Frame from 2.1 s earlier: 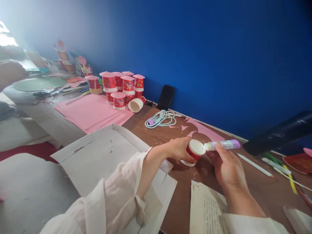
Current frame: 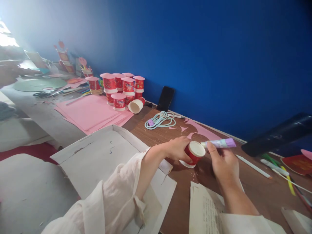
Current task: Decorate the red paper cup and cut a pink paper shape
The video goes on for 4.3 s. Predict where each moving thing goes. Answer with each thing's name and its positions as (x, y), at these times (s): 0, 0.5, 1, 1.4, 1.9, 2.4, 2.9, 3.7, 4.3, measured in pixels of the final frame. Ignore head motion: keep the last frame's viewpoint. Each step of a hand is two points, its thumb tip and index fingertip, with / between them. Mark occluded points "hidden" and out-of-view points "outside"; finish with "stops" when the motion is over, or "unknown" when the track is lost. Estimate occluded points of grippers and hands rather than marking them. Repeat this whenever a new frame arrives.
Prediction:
purple glue stick: (219, 144) (224, 145) (220, 147) (221, 148) (218, 145) (219, 143) (217, 142) (224, 137) (208, 138)
left hand: (193, 164)/(194, 150) (194, 168)/(194, 133) unknown
right hand: (208, 141)/(208, 147) (216, 144)/(211, 149) (215, 145)/(207, 149) (213, 145)/(207, 148) (208, 143)/(207, 150) (208, 141)/(207, 147) (209, 141)/(206, 147) (212, 134)/(209, 136) (197, 139)/(198, 137)

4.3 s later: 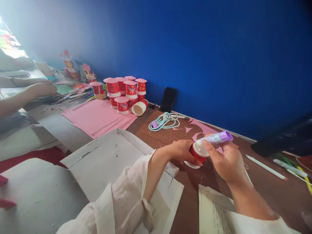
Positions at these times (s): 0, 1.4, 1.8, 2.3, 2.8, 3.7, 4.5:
purple glue stick: (215, 138) (210, 139) (210, 138) (218, 139) (226, 145) (223, 143) (217, 142)
right hand: (204, 140)/(205, 138) (202, 142)/(204, 140) (202, 141)/(203, 138) (208, 139)/(210, 139) (234, 139)/(225, 140) (213, 145)/(223, 132) (205, 147)/(210, 145)

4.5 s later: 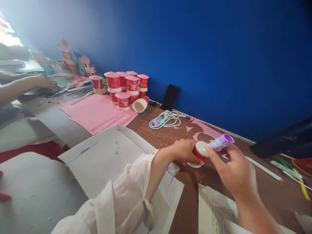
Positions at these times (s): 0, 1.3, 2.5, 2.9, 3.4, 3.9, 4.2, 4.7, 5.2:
purple glue stick: (219, 143) (238, 145) (218, 142) (217, 142) (227, 147) (235, 146) (232, 145) (230, 148) (238, 151)
right hand: (208, 148)/(212, 146) (231, 142)/(225, 146) (207, 147)/(210, 146) (206, 146)/(209, 149) (221, 142)/(219, 145) (220, 144)/(220, 143) (216, 142)/(218, 142) (214, 144)/(217, 145) unknown

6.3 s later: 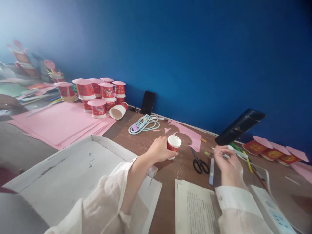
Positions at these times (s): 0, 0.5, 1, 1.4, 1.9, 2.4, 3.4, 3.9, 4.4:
red paper cup: (174, 145) (174, 145) (174, 145) (174, 145) (174, 145) (173, 143) (161, 130) (163, 134) (169, 140)
left hand: (177, 154)/(170, 145) (177, 155)/(170, 145) (177, 154)/(171, 145) (177, 154)/(171, 144) (177, 155)/(171, 142) (176, 151)/(171, 133) (165, 134)/(157, 123) (167, 139)/(157, 128) (174, 147)/(165, 135)
right hand: (227, 148)/(221, 146) (229, 151)/(218, 146) (229, 149)/(227, 149) (233, 149)/(223, 146) (229, 139)/(226, 145) (188, 143)/(188, 145) (169, 150)/(168, 153) (169, 150)/(168, 154) (179, 145)/(178, 153)

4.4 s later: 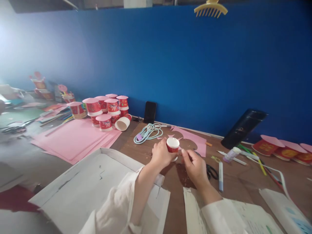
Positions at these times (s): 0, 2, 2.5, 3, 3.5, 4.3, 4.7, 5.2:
purple glue stick cap: (139, 137) (141, 136) (152, 131) (163, 130) (186, 153) (220, 163) (232, 166) (228, 162)
left hand: (178, 153)/(169, 142) (141, 136)/(143, 136) (155, 136)/(153, 131) (168, 134)/(161, 131) (187, 158)/(182, 141) (164, 138)/(160, 129) (167, 139)/(162, 133) (167, 138)/(163, 134)
right hand: (183, 151)/(183, 159) (186, 148)/(184, 156) (191, 147)/(187, 153) (190, 150)/(187, 154) (182, 158)/(183, 147) unknown

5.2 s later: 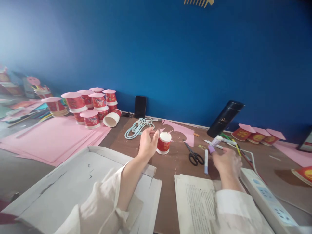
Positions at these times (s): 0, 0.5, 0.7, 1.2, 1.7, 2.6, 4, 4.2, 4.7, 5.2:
red paper cup: (164, 143) (164, 143) (164, 143) (164, 143) (164, 143) (164, 143) (146, 122) (142, 120) (133, 115) (133, 114)
black-handled scissors: (194, 155) (193, 154) (192, 154) (195, 140) (198, 140) (203, 140) (174, 164) (178, 149) (153, 138) (153, 138)
pink paper scrap with round cutouts: (181, 129) (181, 129) (181, 129) (181, 129) (181, 129) (181, 129) (166, 147) (166, 147) (151, 144) (160, 154)
left hand: (158, 132)/(154, 128) (156, 131)/(152, 128) (157, 131)/(153, 128) (156, 130)/(153, 128) (155, 130)/(154, 129) (153, 129)/(152, 129) (151, 127)/(142, 121) (147, 125)/(138, 120) (140, 118)/(127, 114) (140, 118)/(124, 114)
right hand: (213, 149)/(223, 149) (194, 155)/(196, 153) (192, 157)/(196, 158) (196, 145)/(194, 142) (197, 144)/(196, 137) (198, 142)/(203, 138) (179, 167)/(175, 159) (176, 155)/(175, 148) (153, 142)/(154, 143) (155, 143)/(155, 143)

